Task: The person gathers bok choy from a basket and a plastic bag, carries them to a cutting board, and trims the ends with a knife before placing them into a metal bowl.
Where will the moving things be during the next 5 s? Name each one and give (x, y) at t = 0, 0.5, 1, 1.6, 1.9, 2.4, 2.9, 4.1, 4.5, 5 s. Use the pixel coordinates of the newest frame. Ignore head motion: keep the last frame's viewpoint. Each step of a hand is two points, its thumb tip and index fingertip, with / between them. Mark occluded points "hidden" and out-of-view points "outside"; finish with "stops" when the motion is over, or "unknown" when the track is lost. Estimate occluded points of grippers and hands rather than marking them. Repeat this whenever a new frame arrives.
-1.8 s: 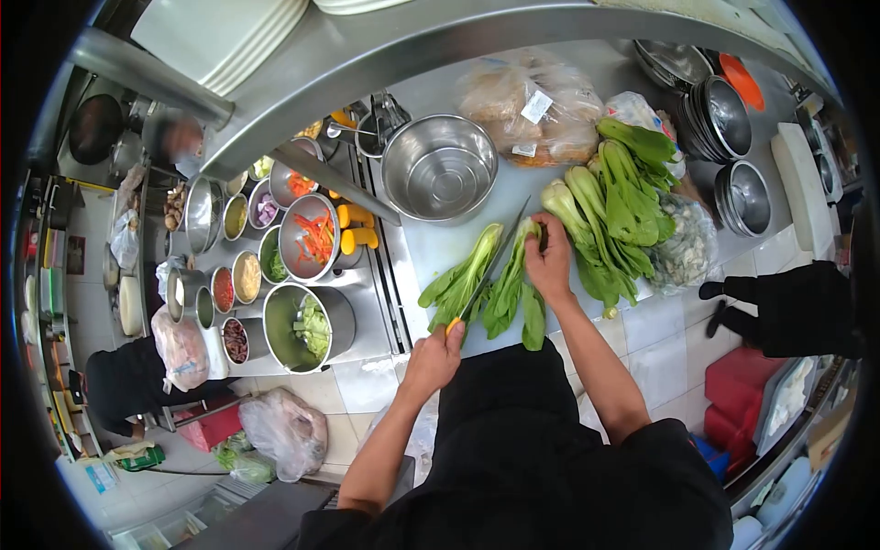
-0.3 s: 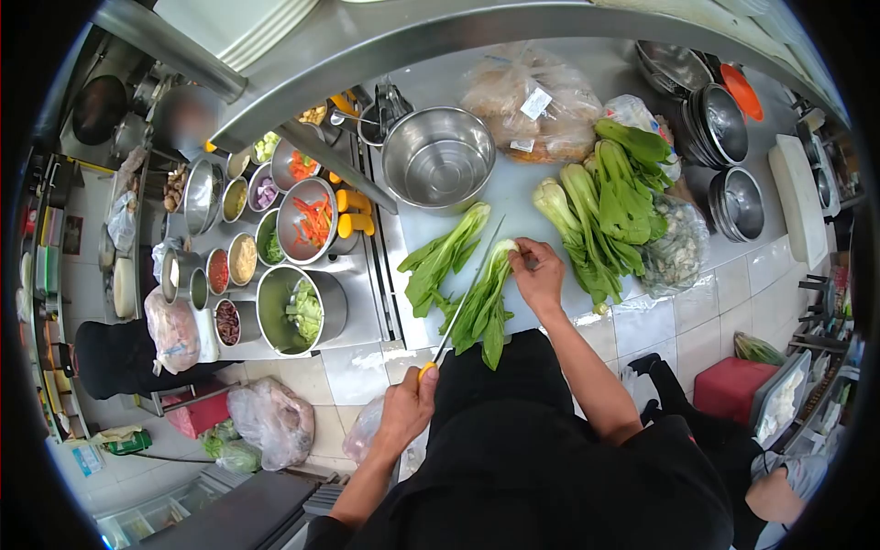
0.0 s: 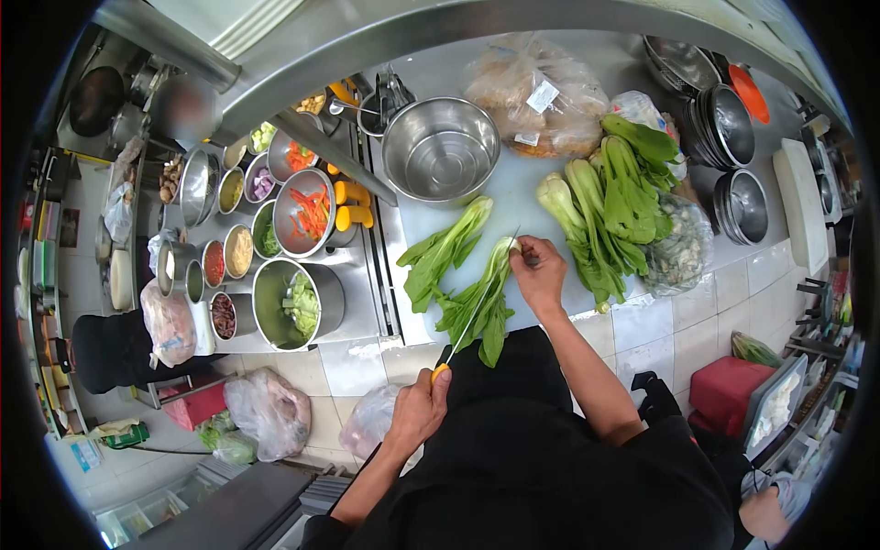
yellow-handled knife: (472, 316) (470, 319) (474, 310) (457, 335) (430, 345) (375, 352) (380, 349) (378, 336) (379, 353) (380, 331)
bok choy half: (484, 298) (484, 296) (485, 293) (477, 306) (470, 299) (462, 237) (429, 157) (433, 163) stops
small green leaf scrap: hidden hidden hidden hidden hidden hidden hidden (454, 273) (275, 300) hidden
left hand: (446, 369)/(433, 381) (447, 370)/(432, 377) (451, 359)/(436, 366) (433, 380)/(419, 383) (406, 385)/(392, 391) (366, 408)/(376, 421) (378, 406)/(392, 419) (376, 392)/(392, 408) (381, 402)/(399, 414) (378, 392)/(394, 409)
right hand: (514, 249)/(518, 237) (514, 250)/(519, 239) (515, 248)/(520, 238) (513, 270)/(481, 231) (515, 264)/(481, 248) (522, 223)/(501, 205) (474, 160)/(458, 130) (463, 266)/(454, 261) (289, 298)/(273, 283) (478, 217)/(496, 191)

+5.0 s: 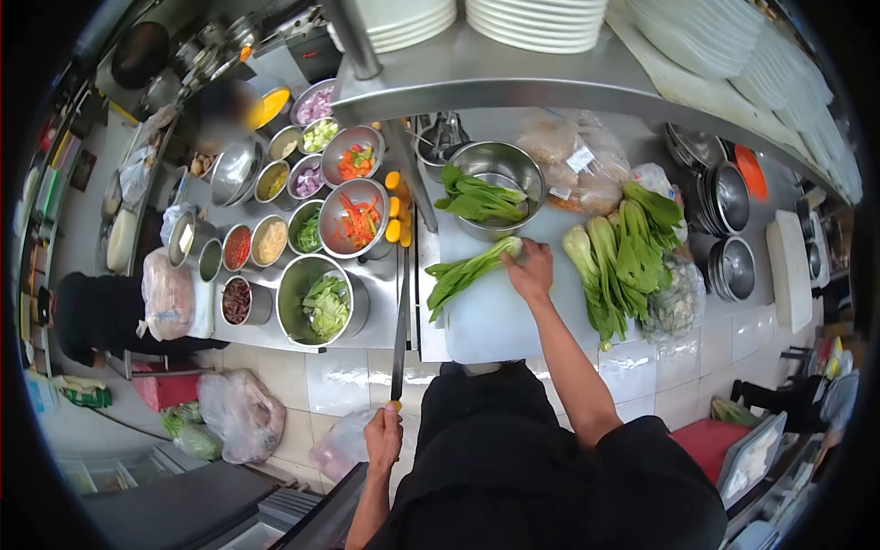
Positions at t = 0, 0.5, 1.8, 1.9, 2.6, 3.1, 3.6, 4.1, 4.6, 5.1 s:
yellow-handled knife: (400, 344) (394, 339) (495, 331) (495, 330) (499, 328) (502, 324) (460, 349) (409, 350) (416, 350) (431, 336)
bok choy half: (470, 271) (499, 299) (492, 323) (493, 323) (499, 319) (496, 315) (500, 318) (492, 296) (466, 163) (470, 170)
left hand: (389, 401)/(400, 421) (383, 398)/(398, 415) (473, 379)/(454, 392) (472, 379)/(454, 392) (480, 374)/(462, 382) (483, 368)/(465, 378) (438, 403)/(433, 416) (402, 406)/(412, 424) (405, 411)/(415, 429) (413, 392)/(418, 409)
right hand: (506, 255)/(526, 234) (540, 256)/(543, 254) (528, 279)/(533, 271) (529, 279)/(533, 272) (534, 279)/(538, 270) (534, 275)/(540, 267) (544, 294)/(528, 259) (531, 292)/(519, 279) (500, 184)/(493, 152) (565, 254)/(562, 223)

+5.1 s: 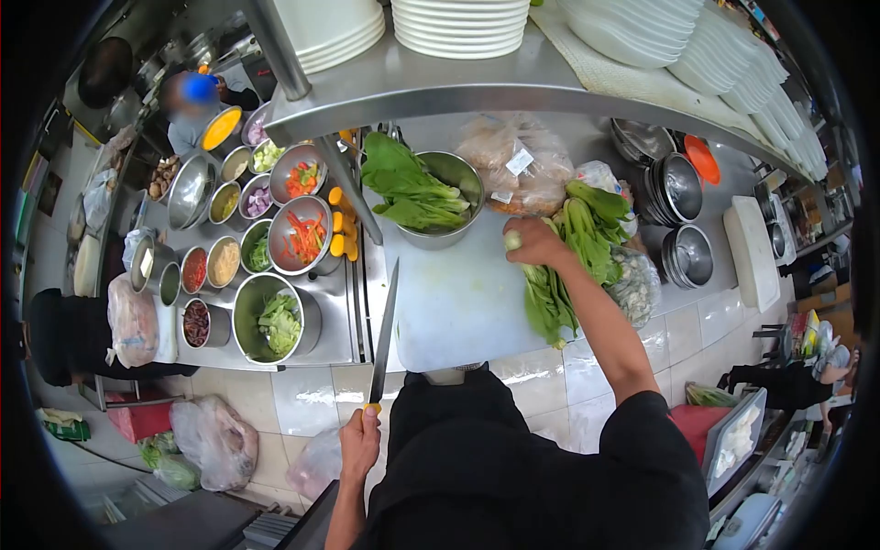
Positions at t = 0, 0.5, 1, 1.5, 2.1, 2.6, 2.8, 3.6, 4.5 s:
yellow-handled knife: (382, 346) (380, 346) (423, 355) (420, 368) (415, 381) (405, 364) (430, 350) (437, 346) (453, 331)
bok choy with thick pale stalk: (540, 286) (465, 324) (452, 318) (450, 323) (445, 331) (446, 328) (447, 325) (447, 320) (453, 312)
left hand: (369, 403)/(377, 420) (367, 403)/(379, 421) (397, 411)/(392, 432) (399, 416)/(388, 431) (399, 417)/(393, 435) (386, 418)/(380, 436) (409, 400)/(400, 416) (418, 399)/(402, 411) (435, 375)/(419, 386)
right hand: (511, 256)/(506, 227) (458, 277)/(486, 266) (464, 268)/(464, 258) (467, 264)/(465, 266) (351, 273)/(347, 272) (452, 266)/(458, 263) (473, 291)/(479, 271) (473, 291)/(480, 274) (481, 287)/(489, 271)

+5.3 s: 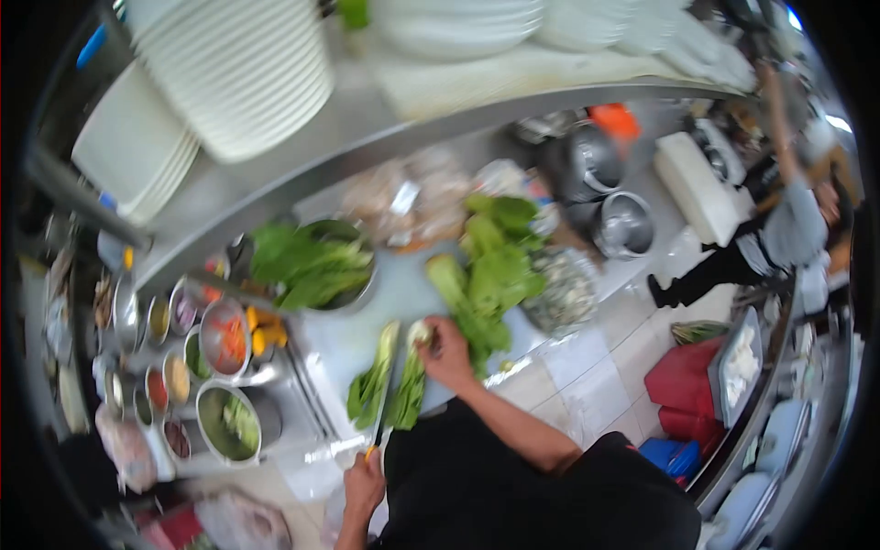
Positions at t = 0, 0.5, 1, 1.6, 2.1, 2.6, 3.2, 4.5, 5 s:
yellow-handled knife: (384, 403) (369, 397) (393, 393) (397, 393) (397, 380) (351, 423) (338, 420) (367, 393) (366, 402)
bok choy with thick pale stalk: (392, 378) (396, 375) (392, 379) (390, 377) (390, 376) (384, 380) (369, 379) stops
left hand: (376, 448)/(370, 458) (363, 437)/(359, 448) (389, 444)/(382, 457) (395, 441)/(385, 451) (394, 428)/(386, 440) (354, 472)/(356, 486) (336, 470)/(340, 487) (361, 437)/(352, 447) (357, 453)/(348, 462)
right hand: (417, 340)/(426, 320) (412, 327)/(411, 310) (414, 328)/(416, 319) (411, 327)/(418, 323) (412, 326)/(417, 319) (397, 317)/(402, 297) (378, 326)/(387, 310) (388, 331)/(390, 317) (388, 330)/(393, 316)

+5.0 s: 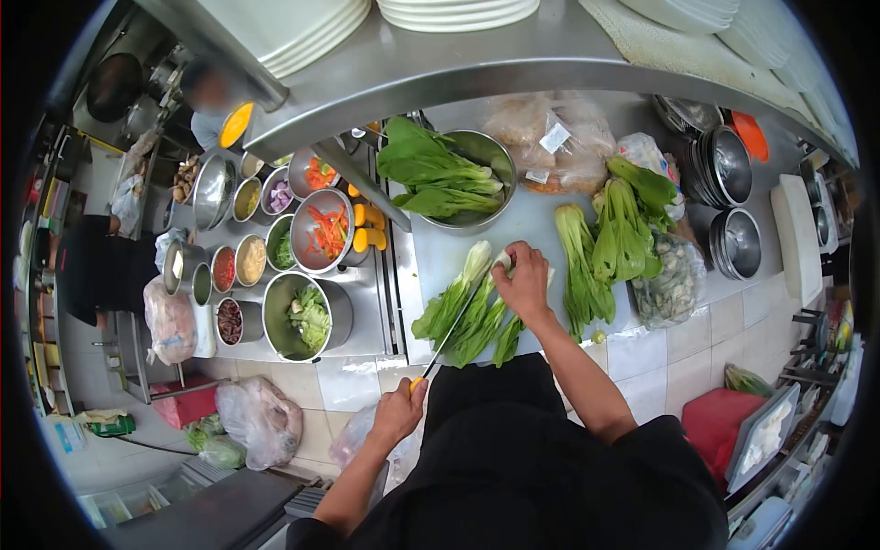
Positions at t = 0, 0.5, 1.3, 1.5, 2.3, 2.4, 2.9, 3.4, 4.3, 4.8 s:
yellow-handled knife: (451, 330) (403, 354) (394, 355) (392, 356) (376, 361) (372, 364) (379, 369) (364, 361) (409, 350) (482, 324)
bok choy with thick pale stalk: (469, 308) (475, 316) (485, 307) (488, 281) (437, 174) stops
slender green bok choy: (582, 265) (582, 265) (582, 265) (582, 265) (582, 265) (582, 265) (582, 265) (582, 265) (502, 316) (499, 311)
loose bok choy leaf: hidden hidden hidden hidden (451, 312) (451, 312) (297, 296) (303, 310) stops
left hand: (423, 380)/(408, 386) (388, 411)/(388, 424) (390, 410)/(404, 426) (389, 411)/(404, 427) (379, 415)/(397, 430) (376, 417)/(395, 430) (377, 415)/(391, 426) (359, 408)/(376, 425) (396, 405)/(410, 417) (463, 379)/(453, 392)
right hand: (500, 264)/(509, 251) (518, 298)/(463, 272) (529, 300)/(505, 278) (525, 299)/(514, 259) (479, 189)/(484, 144) (483, 253)/(467, 210) (322, 304)/(307, 292) (459, 343)/(473, 305) (501, 256)/(522, 244) (524, 264)/(525, 249)

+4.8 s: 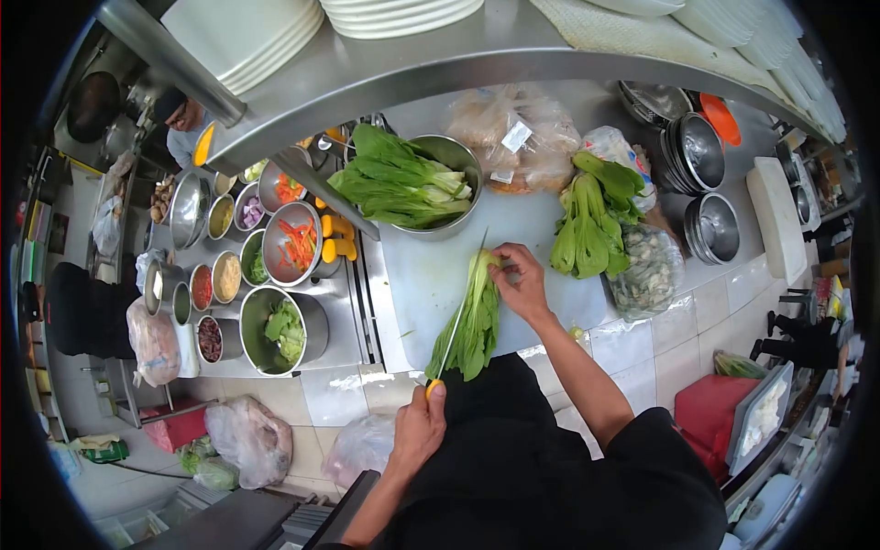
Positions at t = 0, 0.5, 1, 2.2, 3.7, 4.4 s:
right hand: (493, 264)/(493, 249) (496, 264)/(496, 247) (494, 260)/(489, 248) (488, 262)/(479, 250) (273, 341)/(257, 315) (489, 274)/(493, 258)

